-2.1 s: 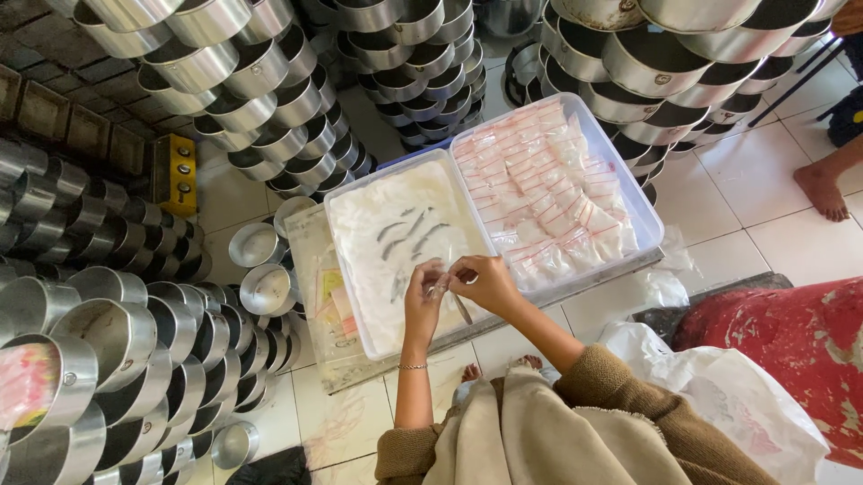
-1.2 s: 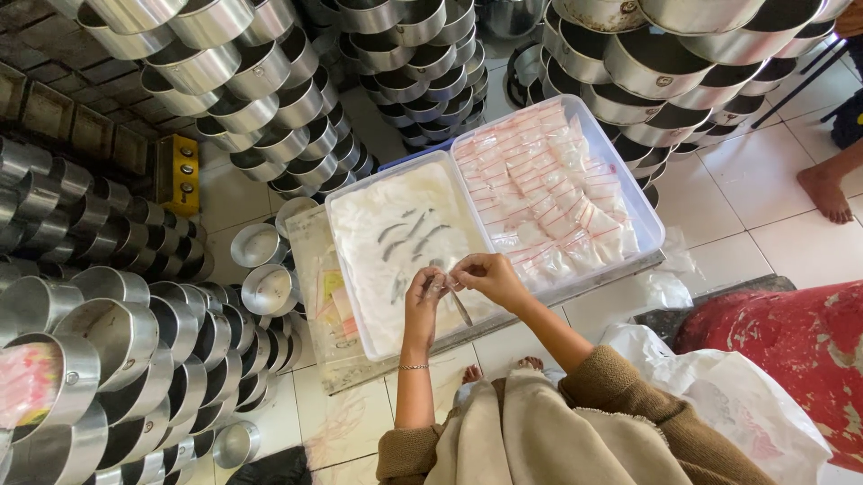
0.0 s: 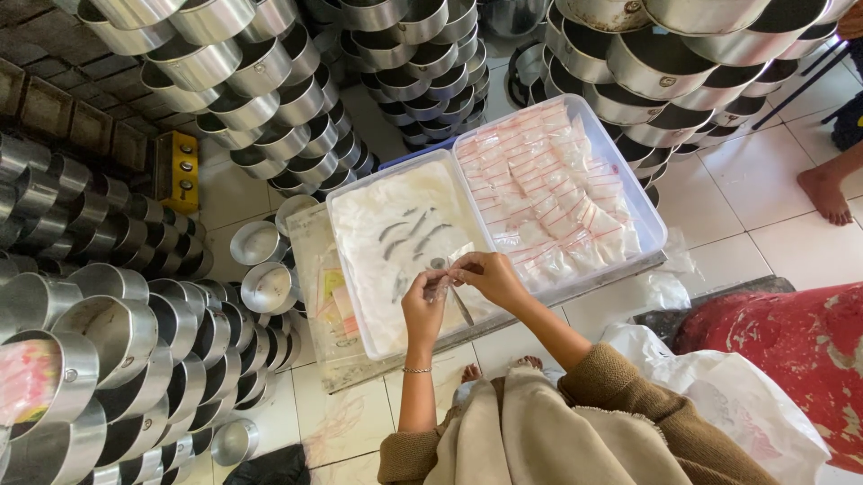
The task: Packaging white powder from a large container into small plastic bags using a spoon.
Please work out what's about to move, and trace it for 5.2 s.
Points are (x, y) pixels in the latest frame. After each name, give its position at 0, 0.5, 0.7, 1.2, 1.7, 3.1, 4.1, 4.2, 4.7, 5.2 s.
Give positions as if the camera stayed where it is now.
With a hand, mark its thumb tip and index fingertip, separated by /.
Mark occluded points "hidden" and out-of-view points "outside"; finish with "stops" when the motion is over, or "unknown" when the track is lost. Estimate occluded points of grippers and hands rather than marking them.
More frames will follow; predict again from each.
metal spoon: (456, 296) (456, 296) (456, 296) (456, 296) (456, 296) (448, 287) (451, 226) (441, 227) (418, 232) (420, 235)
small clear zip bag: (446, 276) (443, 281) (441, 284) (441, 282) (444, 285) (393, 300) (377, 304) (375, 304) (374, 303) (362, 298)
left hand: (447, 279)/(445, 273) (446, 284)/(440, 278) (446, 287)/(440, 283) (439, 286)/(441, 285) (440, 283)/(439, 283) (398, 290)/(395, 288) (386, 295)/(379, 299) (385, 298)/(378, 298) (379, 295)/(376, 290) (367, 294)/(358, 296)
right hand: (455, 272)/(454, 271) (450, 282)/(451, 276) (451, 287)/(449, 281) (449, 286)/(452, 283) (451, 280)/(454, 278) (466, 308)/(456, 310) (463, 231)/(458, 229) (458, 229)/(451, 229) (436, 226)/(426, 229) (460, 212)/(446, 224)

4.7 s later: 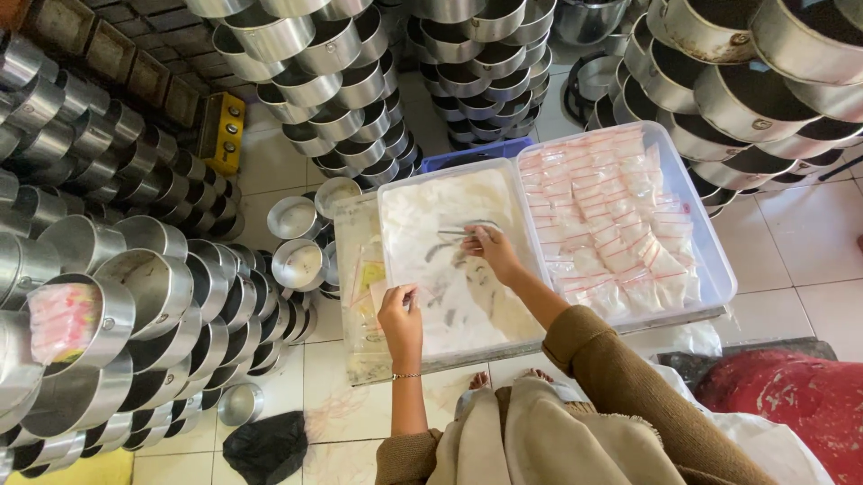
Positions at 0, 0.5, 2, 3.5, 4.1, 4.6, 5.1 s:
metal spoon: (460, 233) (463, 237) (458, 267) (474, 273) (476, 249) (478, 230) (457, 237)
small clear zip bag: (409, 299) (397, 292) (436, 284) (451, 284) (442, 296) (435, 306) (420, 308)
left hand: (415, 292)/(413, 286) (402, 288)/(393, 289) (441, 281)/(433, 279) (456, 283)/(449, 279) (471, 286)/(469, 278) (439, 304)/(437, 299) (425, 301)/(424, 298)
right hand: (478, 229)/(466, 230) (507, 220)/(489, 229) (472, 267)/(468, 269) (480, 265)/(485, 263) (466, 304)/(468, 291) (504, 231)/(493, 227) (477, 230)/(466, 229)

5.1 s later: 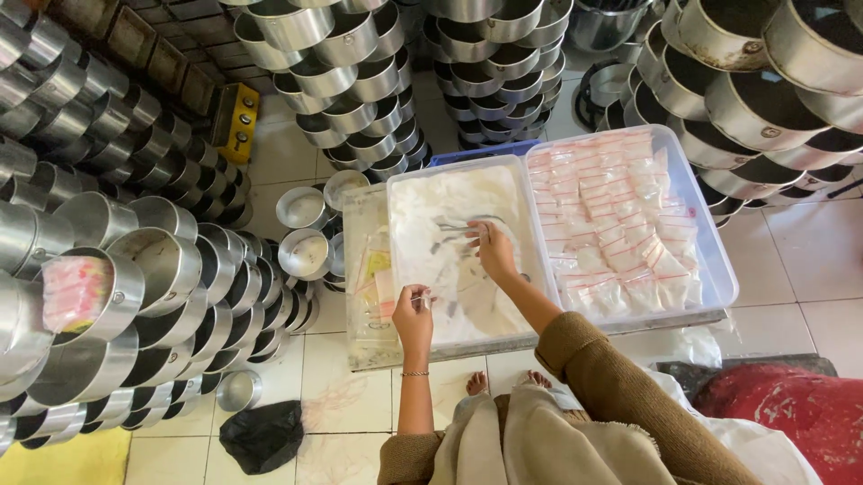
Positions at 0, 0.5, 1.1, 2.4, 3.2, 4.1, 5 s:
metal spoon: (461, 230) (468, 234) (484, 238) (455, 265) (496, 291) stops
small clear zip bag: (421, 299) (409, 297) (422, 280) (434, 268) (430, 261) (464, 271) (468, 274)
left hand: (427, 292)/(425, 289) (417, 293)/(408, 285) (424, 271)/(420, 273) (440, 260)/(436, 263) (439, 258)/(434, 257) (459, 263)/(455, 264) (464, 267)/(466, 264)
right hand: (481, 225)/(470, 224) (500, 224)/(482, 227) (525, 223)/(507, 229) (476, 268)/(467, 260) (511, 328)/(493, 314) (476, 256)/(474, 259) (483, 263)/(481, 259)

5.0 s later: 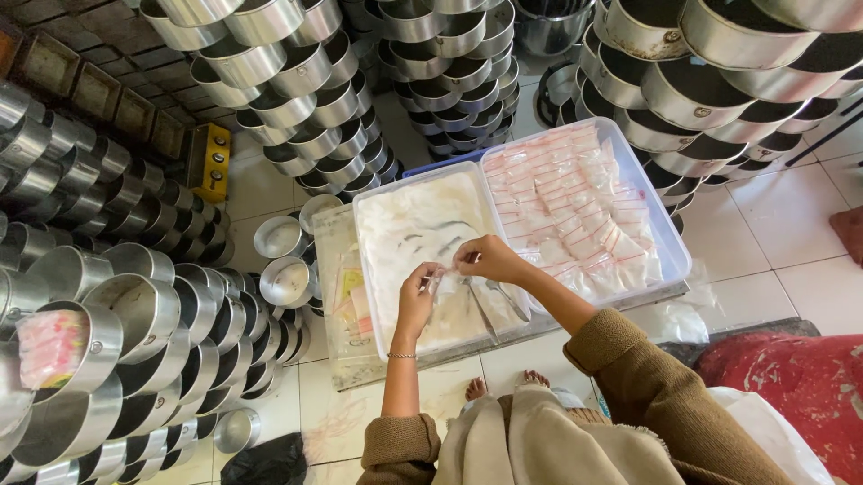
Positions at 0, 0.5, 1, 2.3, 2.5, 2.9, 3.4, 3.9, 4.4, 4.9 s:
small clear zip bag: (446, 280) (451, 278) (450, 283) (482, 280) (505, 267) (574, 223) (593, 199) hidden hidden hidden
left hand: (442, 273)/(444, 270) (444, 271)/(444, 263) (443, 274)/(441, 268) (471, 268)/(471, 266) (500, 259)/(500, 256) (565, 217)/(564, 217) (568, 204)/(568, 204) (556, 208)/(557, 208) (426, 244)/(426, 256) (337, 327)/(334, 323)
right hand: (459, 268)/(457, 264) (455, 268)/(458, 264) (467, 261)/(467, 259) (486, 272)/(488, 267) (516, 262)/(518, 259) (591, 219)/(595, 218) (601, 198)/(606, 195) (596, 197)/(612, 169) (444, 250)/(440, 241) (345, 306)/(342, 306)

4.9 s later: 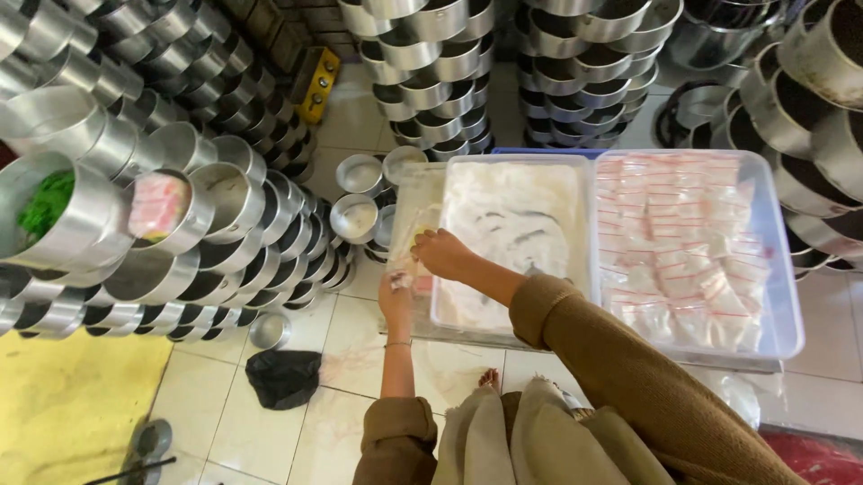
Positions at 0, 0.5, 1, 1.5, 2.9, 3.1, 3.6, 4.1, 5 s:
small clear zip bag: hidden hidden (414, 262) (433, 269) (521, 281) (520, 282) (519, 282) (522, 283) (526, 282)
left hand: (405, 277)/(403, 273) (421, 283)/(412, 277) (410, 275)/(408, 272) (436, 263)/(436, 262) (523, 274)/(520, 270) (523, 273)/(525, 274) (522, 275)/(518, 280) (522, 275)/(523, 275) (532, 279)/(529, 273)
right hand: (422, 261)/(419, 259) (425, 253)/(417, 251) (424, 254)/(429, 247) (459, 239)/(461, 235) (534, 284)/(538, 280) (534, 284)/(538, 283) (536, 283)/(541, 280) stops

